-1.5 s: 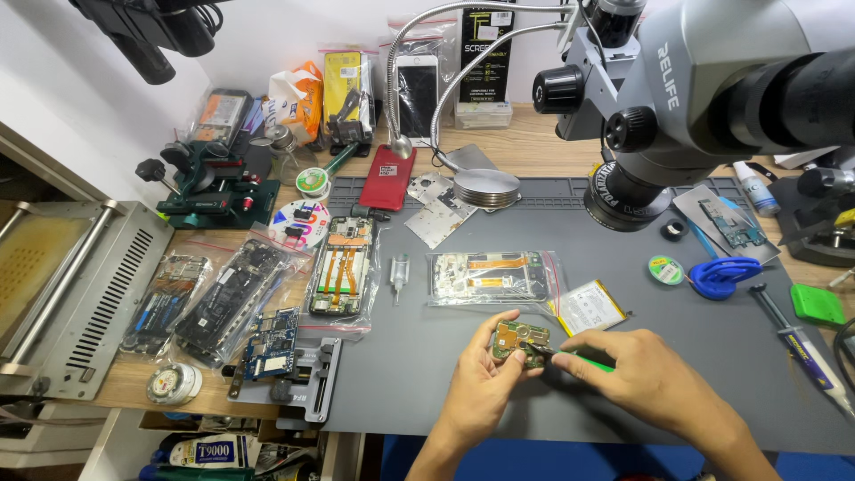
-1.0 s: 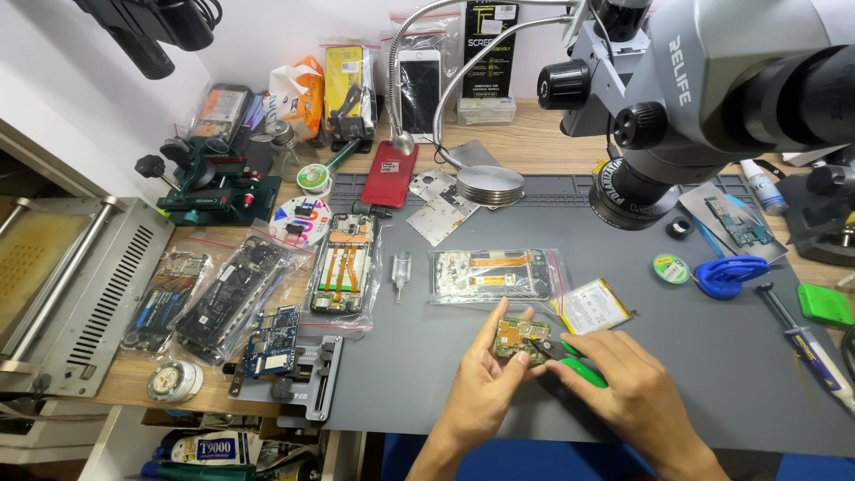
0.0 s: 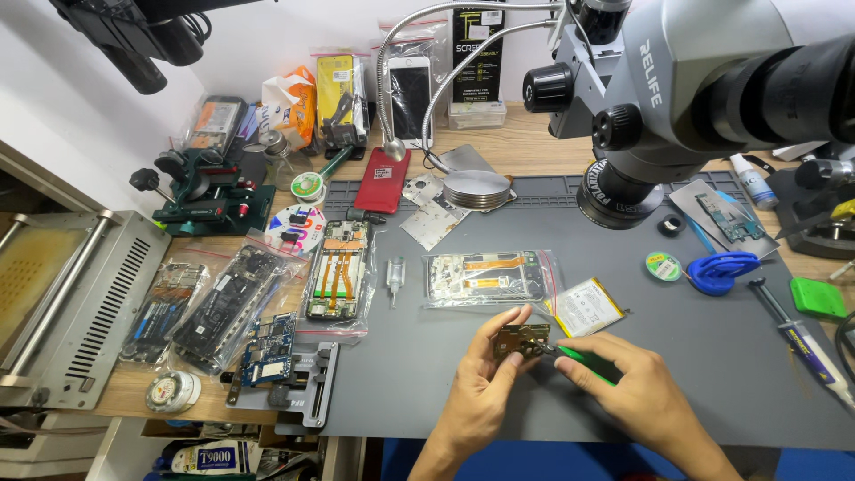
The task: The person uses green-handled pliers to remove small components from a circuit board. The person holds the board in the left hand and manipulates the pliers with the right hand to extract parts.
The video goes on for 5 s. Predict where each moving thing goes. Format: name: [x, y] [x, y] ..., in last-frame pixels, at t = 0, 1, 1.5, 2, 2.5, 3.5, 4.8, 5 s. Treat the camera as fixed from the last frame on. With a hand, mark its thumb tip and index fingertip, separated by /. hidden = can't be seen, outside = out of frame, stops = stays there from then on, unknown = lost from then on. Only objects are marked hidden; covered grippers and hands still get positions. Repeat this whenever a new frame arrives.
small green circuit board: [521, 342] [532, 352] [528, 350] [530, 350] [531, 351] [522, 357] [551, 361] [555, 362]
green-handled pliers: [572, 355] [571, 363] [585, 366] [576, 366] [575, 365] [563, 372] [632, 352] [634, 352]
left hand: [517, 355]/[520, 312] [536, 371]/[518, 308] [528, 363]/[512, 306] [532, 366]/[520, 309] [532, 368]/[520, 310] [528, 353]/[536, 355] [576, 356]/[586, 351] [554, 347]/[571, 344]
right hand: [562, 366]/[556, 347] [576, 361]/[570, 383] [573, 377]/[577, 345] [560, 375]/[566, 342] [558, 376]/[567, 346] [545, 375]/[562, 355] [610, 353]/[624, 335] [611, 353]/[623, 335]

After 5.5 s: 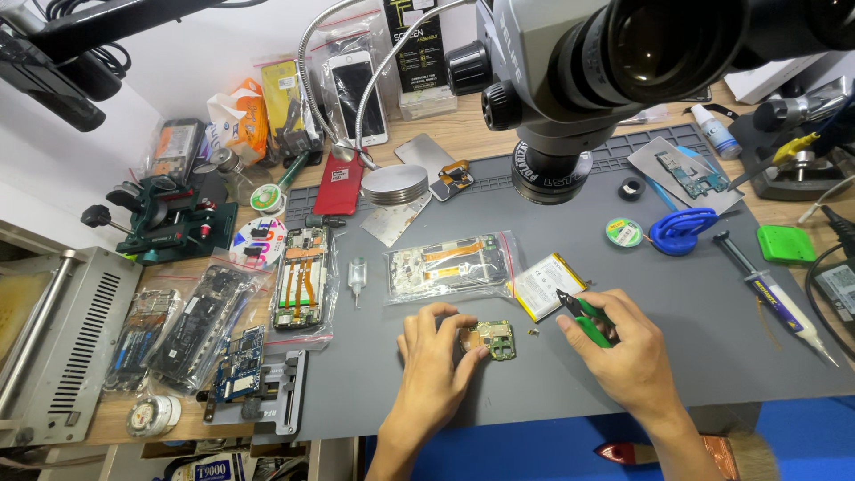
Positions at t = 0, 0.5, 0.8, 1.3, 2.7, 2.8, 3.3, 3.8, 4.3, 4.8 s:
small green circuit board: [489, 339] [461, 314] [446, 308] [435, 306] [440, 314] [444, 318] [445, 318] [441, 318] [450, 323] [461, 319]
green-handled pliers: [585, 319] [585, 319] [584, 319] [583, 315] [586, 320] [586, 320] [583, 321] [583, 322] [525, 348] [504, 344]
left hand: [482, 348]/[475, 325] [462, 324]/[461, 308] [439, 313]/[438, 306] [430, 316]/[428, 314] [429, 316]/[440, 309] [431, 318]/[438, 311] [434, 319]/[432, 318] [444, 322]/[446, 309] [438, 319]/[450, 309] [444, 321]/[439, 320]
right hand: [565, 323]/[576, 304] [566, 324]/[575, 306] [564, 323]/[572, 306] [563, 320]/[572, 300] [567, 326]/[576, 306] [567, 327]/[576, 307] [565, 328]/[574, 305] [564, 328]/[573, 305] [516, 357]/[513, 320] [488, 350]/[497, 317]

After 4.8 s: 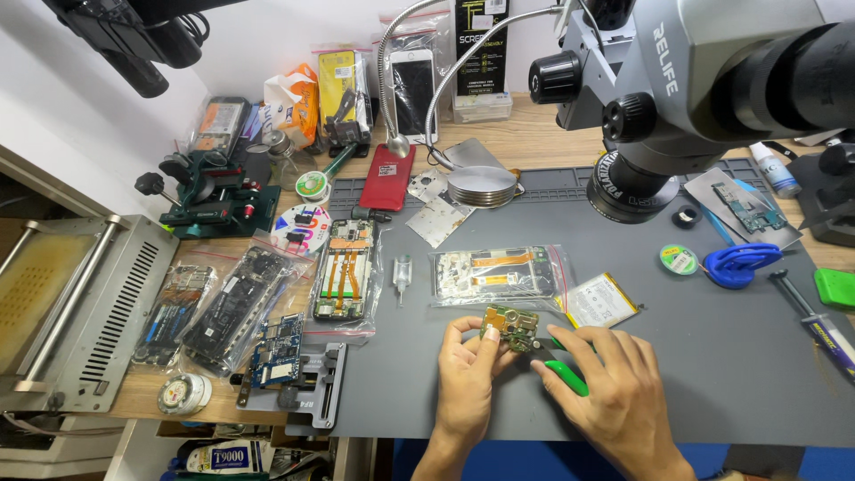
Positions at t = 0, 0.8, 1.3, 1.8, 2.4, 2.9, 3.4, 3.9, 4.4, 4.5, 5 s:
green-handled pliers: [558, 359] [546, 359] [548, 358] [548, 359] [546, 358] [544, 358] [540, 357] stops
right hand: [540, 364]/[553, 331] [525, 359]/[541, 326] [529, 365]/[539, 332] [529, 365]/[540, 332] [527, 362]/[538, 331] [524, 361]/[539, 326] [523, 358]/[537, 327] [523, 362]/[536, 328] [523, 359]/[534, 328] [523, 358]/[536, 329] [519, 359]/[530, 324]

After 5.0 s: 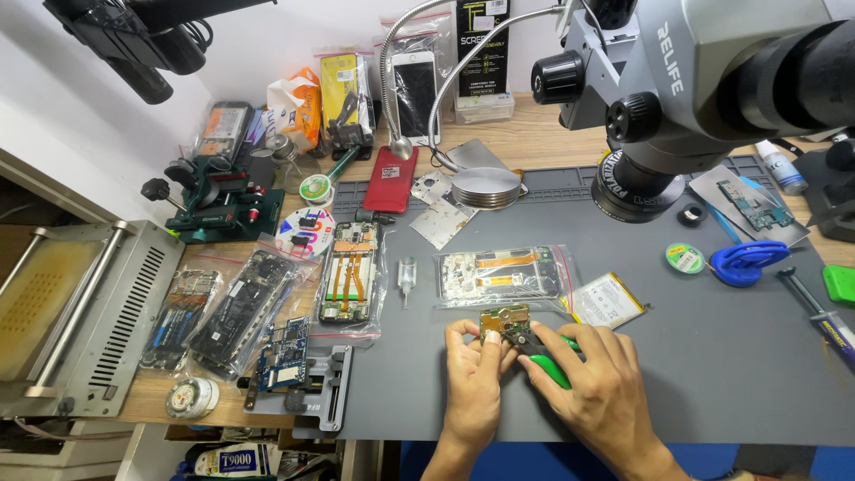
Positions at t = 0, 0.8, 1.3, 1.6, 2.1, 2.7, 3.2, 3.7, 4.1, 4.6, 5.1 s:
green-handled pliers: [542, 355] [539, 356] [538, 355] [536, 353] [536, 354] [536, 355] [542, 355] [576, 354] [568, 350] [564, 346] [561, 346]
left hand: [491, 334]/[480, 333] [488, 332]/[479, 332] [487, 331]/[478, 332] [486, 331]/[477, 332] [486, 331]/[477, 331] [484, 332]/[475, 332] [495, 339]/[477, 335] [495, 330]/[494, 328] [510, 336]/[514, 313] stops
right hand: [525, 361]/[536, 326] [524, 357]/[534, 330] [522, 358]/[532, 327] [521, 357]/[530, 327] [521, 356]/[531, 329] [521, 356]/[529, 333] [527, 356]/[535, 332] [554, 360]/[566, 323] [552, 355]/[560, 320] [548, 351]/[553, 316] [546, 351]/[550, 316]

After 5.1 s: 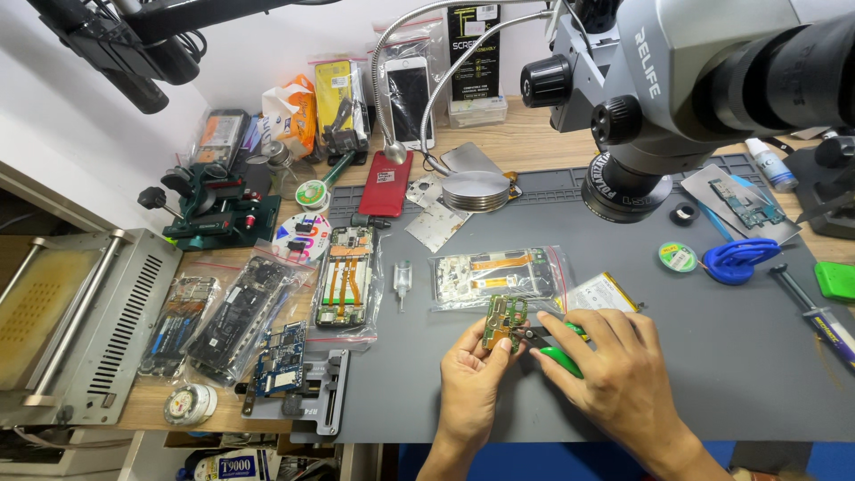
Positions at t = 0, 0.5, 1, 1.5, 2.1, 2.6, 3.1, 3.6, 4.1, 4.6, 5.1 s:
left hand: [509, 339]/[508, 311] [508, 338]/[509, 312] [509, 338]/[508, 312] [508, 338]/[507, 309] [507, 337]/[508, 310] [506, 337]/[507, 310] [505, 336]/[506, 310] [505, 335]/[511, 314] [504, 334]/[510, 313] [504, 335]/[507, 311] [499, 335]/[497, 326]

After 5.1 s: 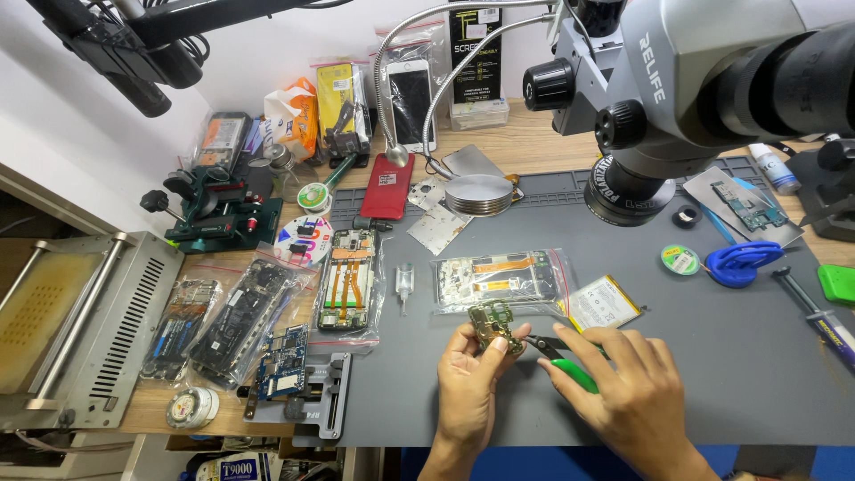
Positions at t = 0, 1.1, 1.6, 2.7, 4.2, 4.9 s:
small green circuit board: [494, 326] [502, 332] [498, 330] [506, 333] stops
green-handled pliers: [564, 358] [554, 341] [549, 339] [559, 339] [562, 339] [556, 350]
left hand: [502, 338]/[500, 329] [522, 346]/[521, 324] [522, 343]/[520, 323] [527, 345]/[527, 324] [527, 347]/[508, 307] [524, 343]/[524, 329]
right hand: [547, 361]/[560, 328] [549, 356]/[544, 323] [542, 356]/[542, 324] [556, 349]/[545, 325] [561, 345]/[551, 325] [553, 363]/[550, 335]

